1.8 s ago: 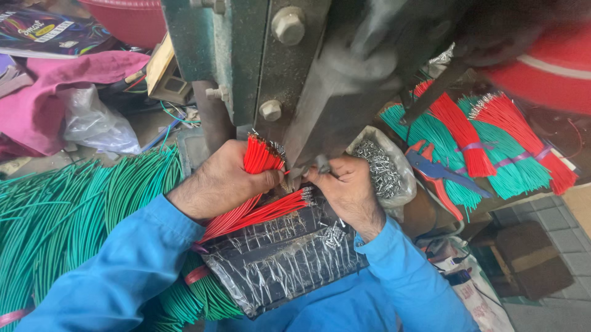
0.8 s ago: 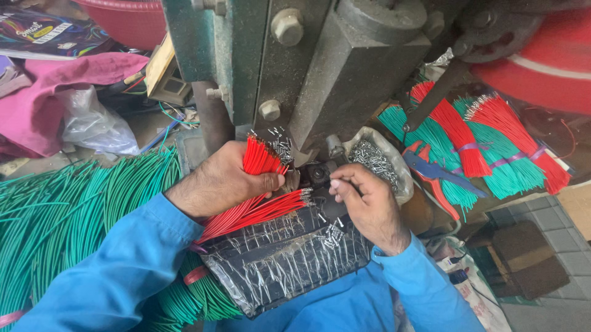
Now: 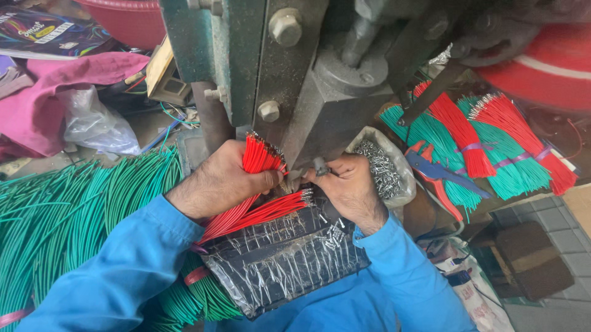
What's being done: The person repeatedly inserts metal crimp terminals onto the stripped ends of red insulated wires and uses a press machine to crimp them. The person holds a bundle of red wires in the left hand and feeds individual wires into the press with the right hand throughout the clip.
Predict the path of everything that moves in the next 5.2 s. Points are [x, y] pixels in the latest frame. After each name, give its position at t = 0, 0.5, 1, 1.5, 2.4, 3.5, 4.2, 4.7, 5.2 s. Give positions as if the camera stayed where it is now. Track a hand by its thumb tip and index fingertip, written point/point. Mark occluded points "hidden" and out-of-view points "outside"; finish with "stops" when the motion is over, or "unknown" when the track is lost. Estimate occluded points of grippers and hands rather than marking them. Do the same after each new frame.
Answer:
small metal crimp terminal: hidden hidden [316, 171] [292, 170] hidden hidden hidden hidden hidden
small metal crimp terminal: hidden hidden hidden hidden [332, 211] [296, 170] [309, 188] hidden hidden
small metal crimp terminal: hidden hidden hidden hidden hidden hidden hidden [332, 202] [332, 183]
right hand: [307, 173]/[307, 173] [327, 216]/[321, 207] [327, 175]/[320, 169] [301, 172]/[298, 170] [340, 217]/[338, 211] [303, 172]/[298, 169] [321, 192]/[316, 183] [340, 207]/[334, 196] [338, 180]/[332, 175]

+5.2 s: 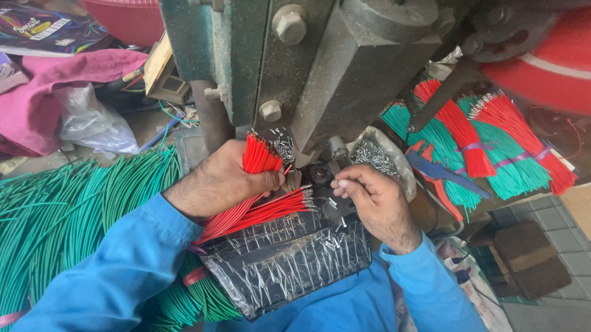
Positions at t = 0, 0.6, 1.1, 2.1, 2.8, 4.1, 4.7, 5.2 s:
bundle of red wires: [259, 160] [256, 161] [264, 162] [253, 162] [255, 164] [247, 165] [252, 163] [257, 168]
small metal crimp terminal: [336, 184] [298, 171] [304, 172] hidden hidden hidden hidden hidden
left hand: [282, 182]/[283, 180] [276, 179]/[280, 176] [285, 182]/[285, 177] [275, 185]/[277, 182] [274, 180]/[277, 179] [265, 184]/[271, 184] [272, 181]/[273, 181] [277, 190]/[274, 188]
right hand: [342, 182]/[336, 177] [304, 174]/[301, 172] [315, 179]/[310, 172] [329, 177]/[324, 172] [305, 176]/[303, 173] [301, 175]/[296, 170] [304, 182]/[299, 177] [323, 236]/[322, 229]

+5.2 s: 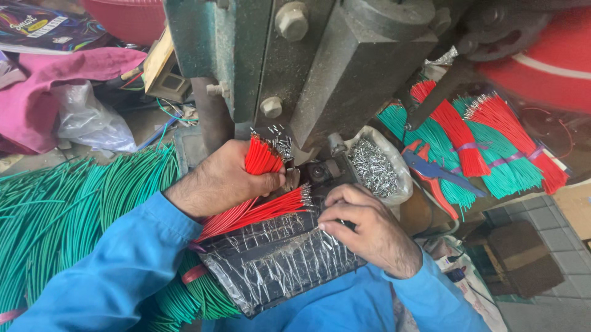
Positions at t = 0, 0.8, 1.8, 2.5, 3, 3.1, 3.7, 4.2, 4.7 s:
bundle of red wires: [260, 161] [253, 160] [252, 153] [264, 158] [267, 159] [263, 161] [256, 156] [268, 152] [271, 154]
small metal crimp terminal: hidden [331, 191] [290, 164] [308, 183] hidden hidden hidden hidden hidden
small metal crimp terminal: hidden hidden hidden hidden hidden hidden [303, 167] [304, 163] [316, 183]
left hand: [281, 182]/[277, 181] [275, 181]/[276, 179] [270, 170]/[274, 169] [289, 178]/[286, 174] [284, 181]/[289, 175] [282, 183]/[282, 177] [275, 175]/[279, 176] [288, 172]/[291, 167] [298, 175]/[296, 171]
right hand: [324, 228]/[323, 221] [337, 195]/[328, 182] [299, 168]/[295, 163] [320, 181]/[315, 175] [340, 198]/[339, 193] [343, 191]/[340, 185] [313, 167]/[309, 162] [313, 165]/[308, 161] [326, 185]/[320, 178]

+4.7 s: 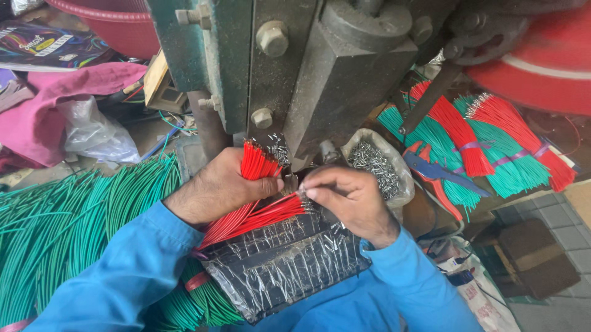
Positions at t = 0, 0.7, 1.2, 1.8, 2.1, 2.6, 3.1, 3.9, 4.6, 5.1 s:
bundle of red wires: [256, 166] [253, 170] [253, 168] [249, 166] [245, 167] [248, 167] [242, 172] [239, 167] [245, 168] [239, 172]
small metal crimp terminal: hidden hidden hidden [316, 181] [290, 172] hidden hidden hidden hidden hidden
left hand: [282, 186]/[281, 181] [273, 187]/[277, 185] [273, 186]/[274, 184] [269, 186]/[273, 182] [264, 185]/[268, 181] [264, 184]/[270, 180] [265, 190]/[270, 187] [258, 184]/[261, 184] [264, 185]/[268, 182] [258, 189]/[261, 186]
right hand: [311, 193]/[306, 187] [345, 216]/[338, 210] [330, 215]/[328, 209] [324, 182]/[321, 177] [300, 175]/[296, 171] [296, 177]/[299, 179] [335, 208]/[328, 198] [293, 176]/[288, 173] [294, 179]/[291, 176] [319, 219]/[316, 209]

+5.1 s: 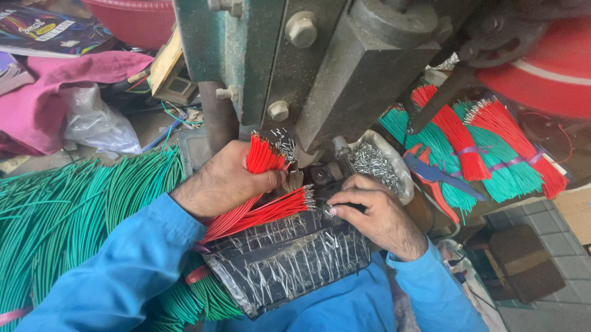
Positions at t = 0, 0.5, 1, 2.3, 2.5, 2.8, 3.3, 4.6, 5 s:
small metal crimp terminal: [330, 210] [301, 168] [295, 167] [297, 170] hidden hidden hidden hidden hidden
small metal crimp terminal: hidden hidden hidden hidden hidden hidden [325, 212] [300, 168] hidden
left hand: [281, 179]/[282, 176] [274, 178]/[277, 177] [277, 174]/[278, 170] [280, 177]/[279, 179] [269, 179]/[274, 176] [277, 180]/[281, 176] [278, 182]/[277, 180] [278, 175]/[281, 172] [281, 183]/[278, 180]
right hand: [336, 211]/[333, 202] [317, 173]/[310, 168] [304, 170]/[301, 165] [308, 180]/[303, 173] [321, 193]/[315, 185] [329, 214]/[323, 207] [326, 214]/[332, 210] [307, 171]/[304, 168] [332, 230]/[331, 219]

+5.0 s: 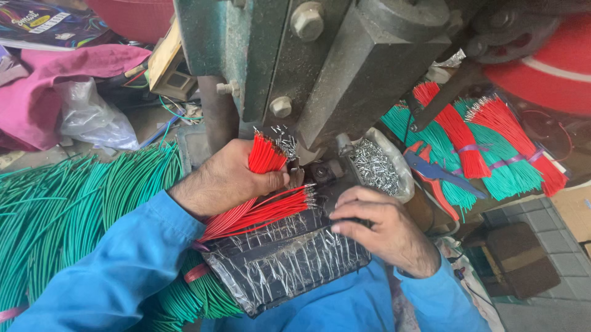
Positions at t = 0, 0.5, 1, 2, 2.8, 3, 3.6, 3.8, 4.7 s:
bundle of red wires: [264, 160] [262, 161] [263, 159] [256, 156] [253, 162] stops
small metal crimp terminal: hidden [330, 224] [341, 193] [300, 166] [293, 171] stops
left hand: [286, 182]/[282, 179] [286, 181]/[286, 179] [282, 181]/[283, 180] [274, 179]/[279, 178] [267, 183]/[270, 183] [268, 185]/[272, 183] [265, 185]/[269, 179] stops
right hand: [337, 231]/[335, 220] [336, 230]/[335, 219] [344, 202]/[336, 189] [309, 168]/[305, 166] [302, 174]/[300, 172] stops

